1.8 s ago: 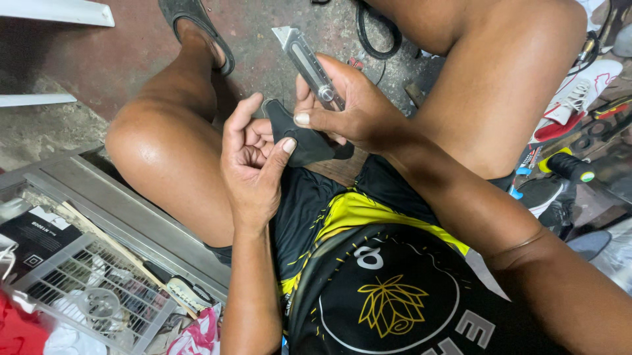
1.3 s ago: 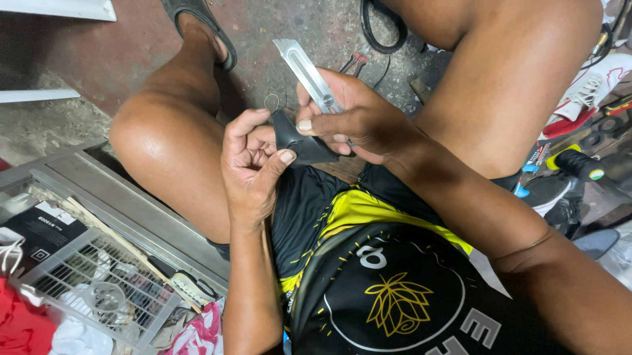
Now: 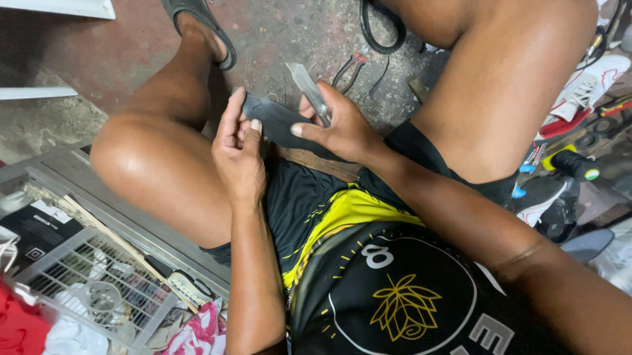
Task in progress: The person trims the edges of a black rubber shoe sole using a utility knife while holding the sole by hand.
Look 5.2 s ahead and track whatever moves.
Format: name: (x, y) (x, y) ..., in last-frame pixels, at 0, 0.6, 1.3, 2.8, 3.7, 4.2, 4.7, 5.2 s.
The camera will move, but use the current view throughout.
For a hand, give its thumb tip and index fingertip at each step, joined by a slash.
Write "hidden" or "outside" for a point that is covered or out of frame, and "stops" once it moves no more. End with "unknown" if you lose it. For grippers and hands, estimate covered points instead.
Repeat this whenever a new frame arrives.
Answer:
black rubber shoe sole: (301, 133) (300, 144) (311, 144) (308, 142) (305, 143) (305, 147) stops
silver utility knife: (313, 97) (294, 118) (309, 127) (307, 127) (303, 126) (300, 124) (294, 119) (295, 120)
left hand: (262, 125)/(244, 95) (262, 126)/(252, 103) (269, 123)/(257, 101) (277, 129)/(264, 107) (279, 129)/(268, 105) (283, 132)/(266, 108) (288, 136)/(260, 110) (287, 135)/(260, 112)
right hand: (296, 128)/(306, 109) (291, 145)/(299, 126) (312, 149)/(314, 121) (308, 133)/(310, 125) (302, 131)/(306, 125) (303, 129)/(307, 123) (302, 129)/(307, 119) (305, 133)/(310, 125)

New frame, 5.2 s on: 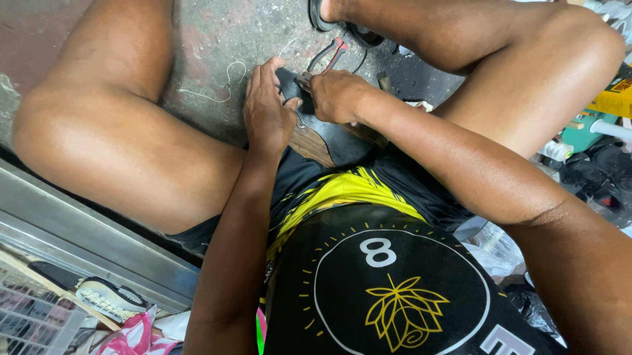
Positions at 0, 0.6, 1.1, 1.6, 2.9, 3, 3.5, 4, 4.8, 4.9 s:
silver utility knife: (310, 88) (312, 98) (311, 97) (320, 99) (314, 100) (314, 93) (318, 94) (312, 96) (306, 79) (304, 82)
left hand: (298, 103)/(281, 62) (301, 112)/(280, 65) (302, 109)/(282, 61) (301, 111)/(282, 62) (296, 103)/(281, 63) (295, 101)/(280, 61) (292, 87)/(284, 75) (289, 80)/(280, 85) (284, 70)/(274, 73) (281, 67)/(271, 70)
right hand: (320, 106)/(324, 100) (311, 107)/(314, 117) (310, 106)/(315, 115) (327, 108)/(321, 116) (313, 113)/(318, 124) (319, 112)/(319, 118) (320, 104)/(326, 111) (313, 107)/(319, 116) (319, 95)/(317, 88) (315, 93)/(315, 89)

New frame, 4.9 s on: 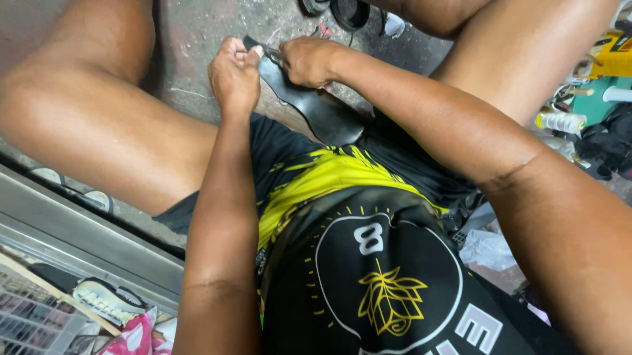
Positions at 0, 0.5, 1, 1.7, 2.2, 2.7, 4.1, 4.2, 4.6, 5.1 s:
black rubber shoe sole: (305, 98) (298, 101) (300, 100) (301, 100) (300, 100) (302, 95) (301, 100) (298, 100) (298, 106) (295, 109)
silver utility knife: (281, 58) (278, 63) (282, 66) (283, 63) (283, 63) (287, 62) (292, 73) (288, 70) (285, 74) (288, 79)
left hand: (257, 46)/(248, 50) (256, 52)/(246, 56) (258, 53)/(251, 56) (263, 52)/(256, 60) (262, 48)/(251, 60) (262, 49)/(253, 55) (263, 52)/(251, 62) stops
right hand: (293, 68)/(293, 66) (290, 80)/(289, 74) (285, 75)/(288, 70) (291, 74)/(296, 73) (297, 82)/(300, 79) (294, 74)/(295, 70) (297, 78)/(301, 83) (295, 78)/(302, 85) (301, 91)/(307, 99) (299, 93)/(306, 100)

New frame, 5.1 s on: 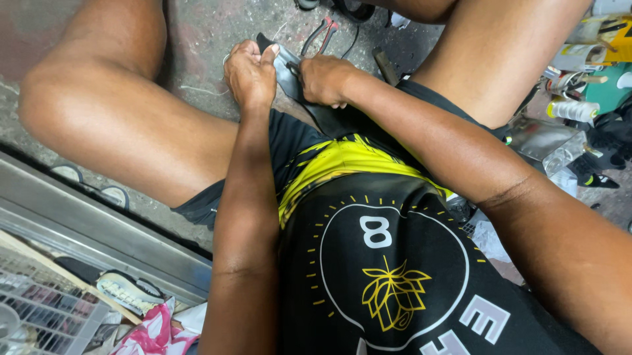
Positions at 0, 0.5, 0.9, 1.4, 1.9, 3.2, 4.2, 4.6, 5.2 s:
black rubber shoe sole: (305, 103) (312, 97) (315, 103) (314, 103) (312, 102) (310, 76) (313, 67) (290, 39) (283, 40)
silver utility knife: (298, 73) (307, 72) (306, 72) (307, 73) (307, 75) (307, 85) (298, 79) (288, 66) (285, 70)
left hand: (275, 47)/(260, 59) (297, 92)/(258, 25) (303, 98)/(290, 45) (304, 97)/(290, 44) (306, 96)/(291, 41) (298, 102)/(302, 48) (293, 89)/(274, 41) (287, 89)/(251, 60) (284, 45)/(273, 44)
right hand: (310, 87)/(316, 94) (307, 77)/(312, 82) (310, 92)/(317, 80) (314, 94)/(318, 80) (317, 96)/(322, 79) (310, 98)/(317, 92) (300, 88)/(305, 84) (296, 82)/(295, 66) (301, 85)/(296, 71)

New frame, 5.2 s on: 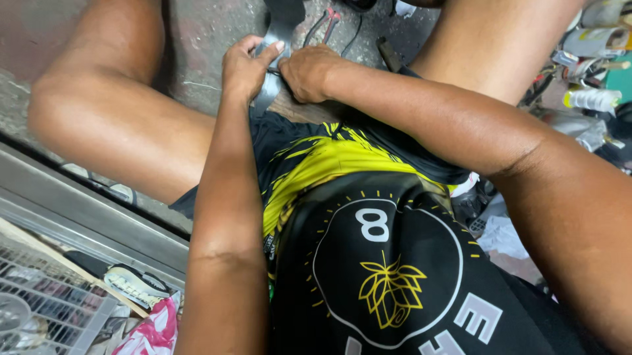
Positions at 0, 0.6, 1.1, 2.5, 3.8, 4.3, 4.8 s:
black rubber shoe sole: (275, 41) (280, 40) (258, 42) (254, 41) (260, 29) outside outside
silver utility knife: (278, 72) (283, 75) (279, 74) (280, 85) (291, 83) (320, 46) outside
left hand: (276, 46)/(266, 46) (281, 49)/(268, 47) (259, 46)/(248, 55) (268, 46)/(248, 54) (273, 42)/(255, 44) (230, 1)/(228, 9) outside
right hand: (295, 86)/(291, 72) (297, 92)/(297, 74) (298, 91)/(296, 73) (293, 96)/(297, 98) (298, 100)/(302, 90) (312, 61)/(316, 49) (427, 16)/(426, 11)

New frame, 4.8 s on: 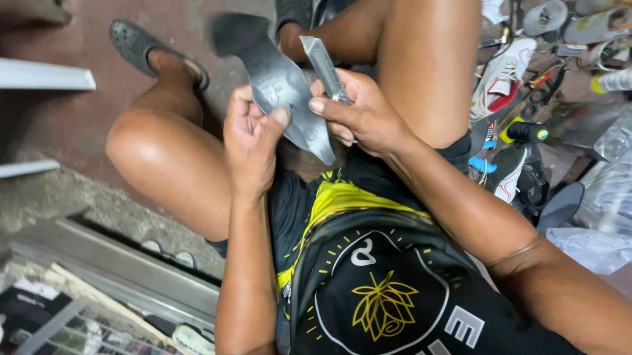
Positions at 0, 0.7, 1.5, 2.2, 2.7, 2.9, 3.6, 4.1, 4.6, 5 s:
black rubber shoe sole: (272, 75) (359, 57) (349, 52) (280, 90) (263, 116) (263, 111) (266, 117) stops
silver utility knife: (327, 75) (414, 61) (392, 81) (326, 87) (302, 121) (301, 129) (301, 135) stops
left hand: (281, 107)/(270, 94) (352, 104)/(342, 67) (368, 112)/(346, 60) (281, 121)/(279, 105) (274, 130)/(264, 126) (278, 131)/(267, 129) (277, 130)/(268, 133) (280, 130)/(268, 134) (285, 127)/(267, 133) (285, 125)/(267, 131)
right hand: (311, 106)/(316, 99) (392, 91)/(389, 87) (385, 95)/(380, 97) (316, 115)/(319, 110) (307, 130)/(314, 128) (305, 137)/(311, 133) (305, 141)/(310, 136) (312, 146)/(314, 137) (315, 157)/(316, 140) (319, 155)/(319, 140)

